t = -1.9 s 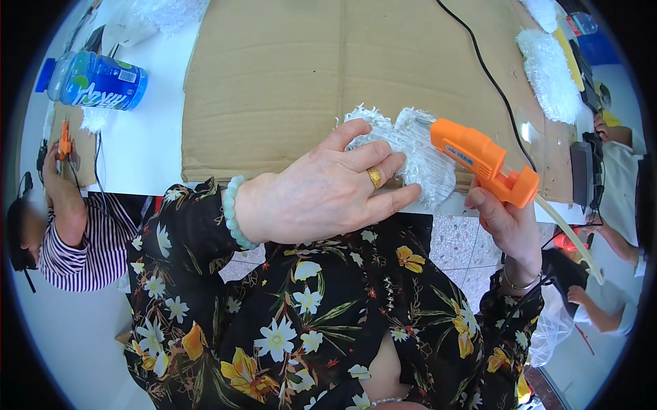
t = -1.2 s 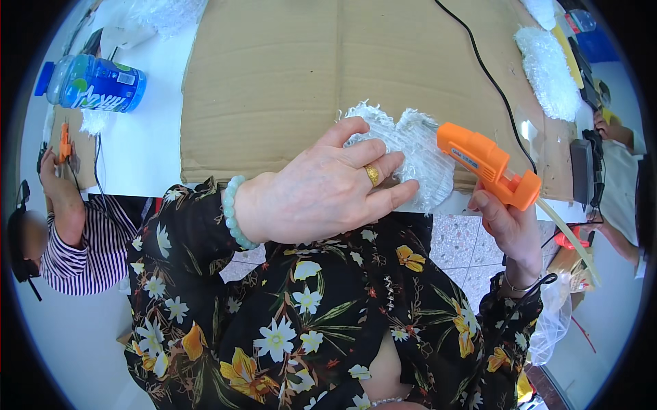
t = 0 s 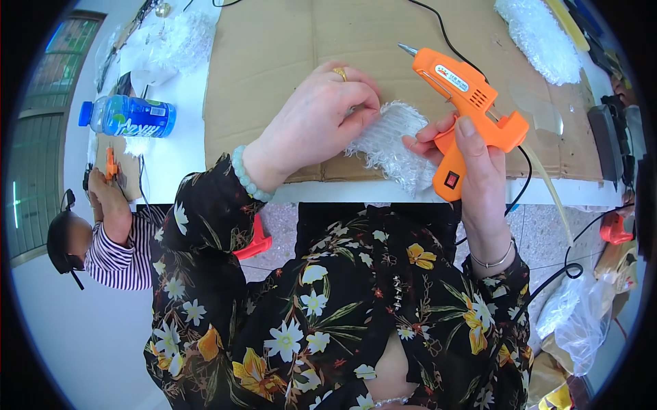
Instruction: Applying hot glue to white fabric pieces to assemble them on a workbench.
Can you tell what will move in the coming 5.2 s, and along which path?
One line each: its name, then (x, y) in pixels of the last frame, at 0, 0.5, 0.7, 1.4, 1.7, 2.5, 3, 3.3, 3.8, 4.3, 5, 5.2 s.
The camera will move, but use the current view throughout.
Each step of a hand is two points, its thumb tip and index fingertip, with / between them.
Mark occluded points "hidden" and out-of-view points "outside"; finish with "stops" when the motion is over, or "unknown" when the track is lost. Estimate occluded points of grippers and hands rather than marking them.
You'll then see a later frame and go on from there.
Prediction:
orange hot glue gun: (473, 102) (469, 107) (468, 109) (466, 110) (495, 145) (471, 139) (454, 83) (458, 86) (455, 89) (463, 96) (439, 130) (444, 124)
white fluffy fabric piece: (392, 140) (392, 143) (389, 146) (387, 147) (380, 150) (373, 136) (369, 137) (364, 140) (369, 135) (364, 133) (360, 137) (368, 130)
left hand: (368, 115)/(369, 111) (352, 136)/(370, 125) (348, 131)/(377, 120) (348, 163)/(377, 135) (349, 183)/(372, 152) (357, 157)/(368, 102) (341, 183)/(369, 167) (313, 180)/(332, 164) (356, 95)/(365, 75) (340, 95)/(343, 74) (347, 91)/(349, 72) (356, 89)/(358, 73)
right hand: (467, 118)/(439, 123) (462, 124)/(432, 128) (460, 125)/(432, 129) (455, 126)/(429, 128) (491, 179)/(468, 164) (464, 171)/(445, 159) (449, 91)/(419, 97) (454, 100)/(427, 104) (449, 102)/(422, 105) (453, 115)/(423, 116) (431, 166)/(425, 157) (431, 161)/(427, 155)

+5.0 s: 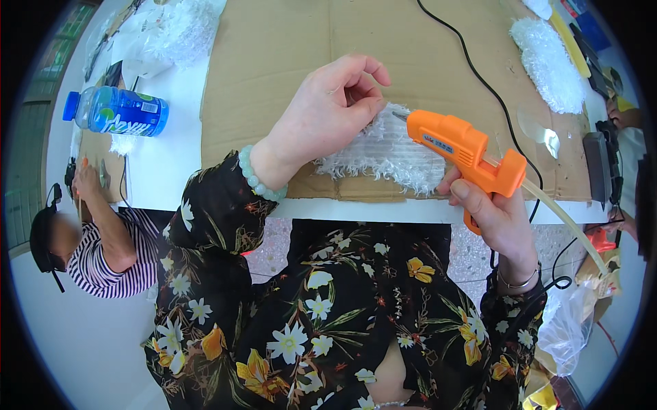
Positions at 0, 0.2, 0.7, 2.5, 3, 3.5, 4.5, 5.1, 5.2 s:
orange hot glue gun: (467, 154) (471, 148) (461, 147) (489, 156) (494, 170) (539, 147) (486, 125) stops
white fluffy fabric piece: (388, 150) (398, 144) (392, 148) (402, 151) (400, 154) (402, 153) (411, 160) (396, 167) (396, 166)
left hand: (380, 102)/(384, 83) (389, 101)/(393, 84) (385, 106)/(393, 91) (394, 112)/(399, 104) (389, 110)/(400, 107) (387, 109)/(395, 105) (376, 192)/(394, 178) (344, 167)/(354, 129) (364, 183)/(364, 138)
right hand: (457, 188)/(449, 177) (457, 183)/(451, 175) (450, 181)/(449, 177) (480, 185)/(478, 188) (482, 202)/(487, 205) (536, 179)/(504, 166) (485, 137)/(455, 141) stops

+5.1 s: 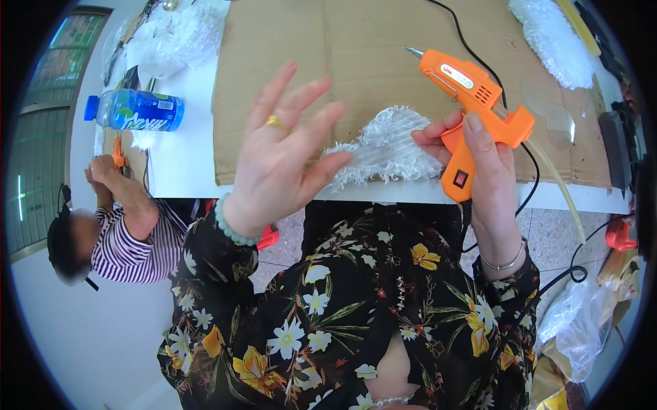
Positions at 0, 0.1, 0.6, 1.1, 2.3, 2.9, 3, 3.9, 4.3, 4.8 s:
orange hot glue gun: (477, 99) (478, 100) (477, 100) (470, 90) (471, 115) (490, 128) (489, 136) (472, 146) (481, 141) (485, 143)
white fluffy fabric piece: (386, 149) (386, 148) (384, 149) (377, 148) (401, 124) (419, 142) (422, 143) (424, 150) stops
left hand: (335, 152)/(340, 115) (358, 167)/(354, 123) (360, 119)/(354, 73) (342, 188)/(341, 162) (370, 147)/(369, 120) (383, 175)/(406, 147) (382, 168)/(405, 147) (381, 176)/(400, 151) (381, 175)/(401, 156) (380, 177)/(402, 158)
right hand: (475, 114)/(445, 118) (474, 114)/(445, 118) (473, 112)/(444, 118) (468, 98)/(440, 105) (469, 147)/(460, 135) (481, 167)/(471, 151) (484, 174)/(474, 155) (465, 182)/(469, 175) (470, 182)/(478, 175) (472, 184)/(481, 177)

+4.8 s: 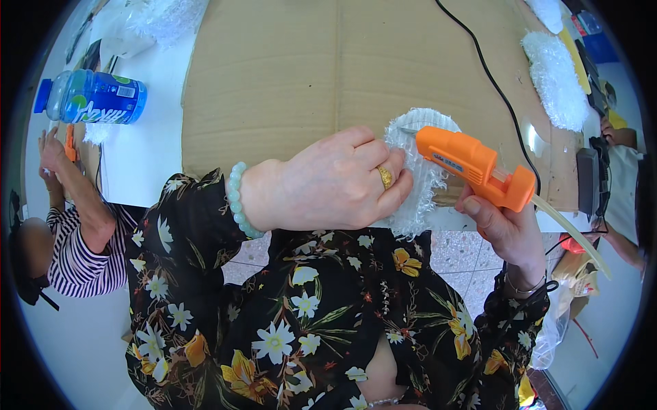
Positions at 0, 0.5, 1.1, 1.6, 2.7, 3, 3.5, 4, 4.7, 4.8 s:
orange hot glue gun: (476, 168) (483, 165) (473, 167) (477, 166) (493, 163) (506, 168) (494, 163) (518, 168) (477, 104) (476, 104)
white fluffy fabric piece: (418, 169) (418, 168) (419, 168) (418, 168) (418, 168) (421, 167) (420, 169) (421, 163) (410, 152) (410, 154)
left hand: (369, 191)/(395, 174) (370, 191)/(396, 174) (371, 190)/(396, 174) (372, 189)/(396, 172) (369, 190)/(395, 173) (371, 191)/(391, 169) (371, 192)/(393, 169) (376, 183)/(392, 166) (362, 154)/(375, 105) (365, 152)/(376, 92)
right hand: (462, 206)/(468, 197) (468, 201)/(474, 195) (461, 207)/(466, 198) (466, 201)/(468, 200) (478, 200)/(484, 192) (492, 199)/(497, 196) (482, 200)/(488, 199) (506, 199)/(505, 196) (474, 113)/(441, 114) (473, 111)/(438, 112)

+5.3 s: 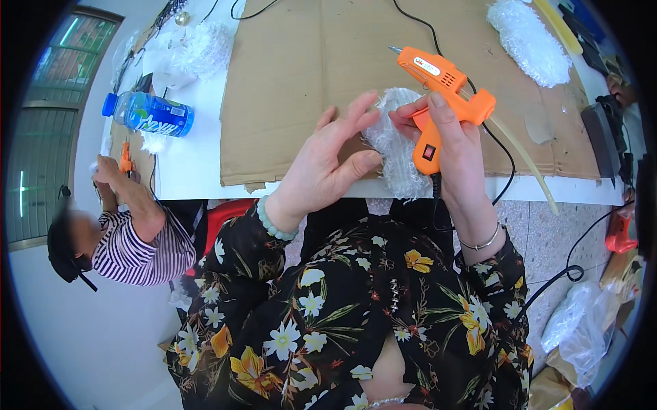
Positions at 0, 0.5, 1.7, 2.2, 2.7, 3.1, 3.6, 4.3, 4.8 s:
orange hot glue gun: (445, 84) (443, 85) (453, 88) (461, 88) (494, 91) (498, 114) (464, 91) (441, 127) (435, 126)
white fluffy fabric piece: (396, 140) (397, 141) (395, 141) (391, 142) (393, 140) (393, 140) (389, 136) (377, 134) (385, 135)
left hand: (378, 161)/(366, 96) (393, 197)/(381, 126) (380, 149)/(363, 76) (396, 132)/(393, 72) (325, 42)/(323, 10) (305, 152)/(322, 133) (401, 199)/(427, 190) (357, 193)/(349, 158) (382, 209)/(381, 164)
right hand: (440, 93)/(414, 103) (438, 95)/(413, 105) (449, 94)/(422, 103) (468, 96)/(436, 101) (505, 103)/(472, 102) (504, 126)/(474, 127) (467, 98)/(440, 108) (439, 163)/(433, 157) (429, 155)/(434, 160)

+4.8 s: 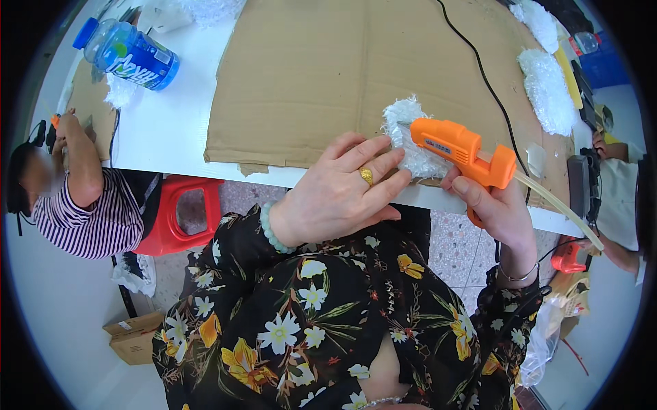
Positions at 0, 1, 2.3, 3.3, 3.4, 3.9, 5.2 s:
orange hot glue gun: (464, 151) (478, 147) (479, 150) (488, 113) (487, 114) (486, 117) (490, 122)
left hand: (392, 214)/(406, 173) (393, 216)/(408, 177) (392, 211)/(405, 177) (392, 158)/(394, 94) (397, 169)/(399, 101) (392, 173)/(413, 119) (399, 146)/(405, 89)
right hand: (457, 177)/(452, 179) (466, 176)/(466, 176) (467, 181)/(462, 178) (492, 125)/(465, 122) (489, 125)/(463, 122) (485, 127)/(458, 127) (491, 132)/(462, 129)

